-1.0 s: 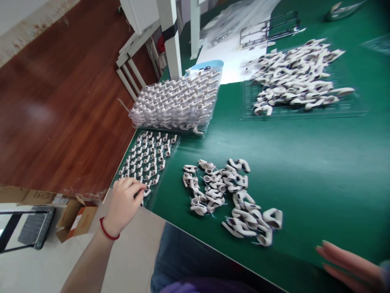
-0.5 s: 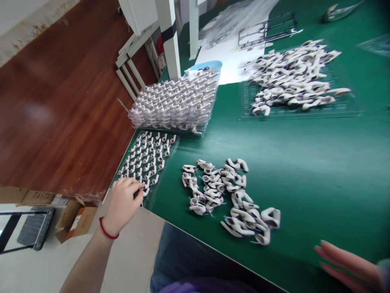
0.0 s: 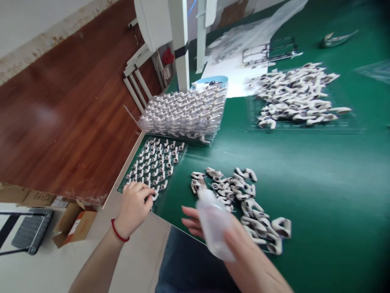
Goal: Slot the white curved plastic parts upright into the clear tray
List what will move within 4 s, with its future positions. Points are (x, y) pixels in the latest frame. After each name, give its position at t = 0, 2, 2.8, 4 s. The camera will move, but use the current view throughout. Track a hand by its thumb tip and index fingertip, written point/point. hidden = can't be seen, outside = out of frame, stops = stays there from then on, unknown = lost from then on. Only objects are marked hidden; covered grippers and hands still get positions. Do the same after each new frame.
translucent squeeze bottle: (214, 224) (325, 202) stops
left hand: (150, 196)/(156, 195) (155, 197)/(155, 196) (151, 196)/(153, 199) (160, 216)/(157, 216)

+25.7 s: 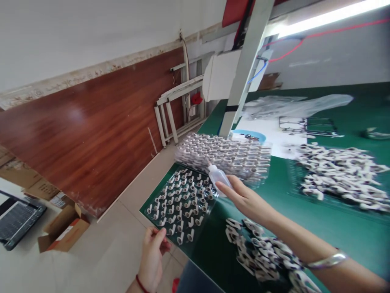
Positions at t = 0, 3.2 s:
translucent squeeze bottle: (219, 179) outside
clear tray of upright white parts: (182, 205) (209, 136)
left hand: (165, 228)/(159, 237) (321, 163)/(307, 159)
right hand: (214, 183)/(214, 182) (387, 150)/outside

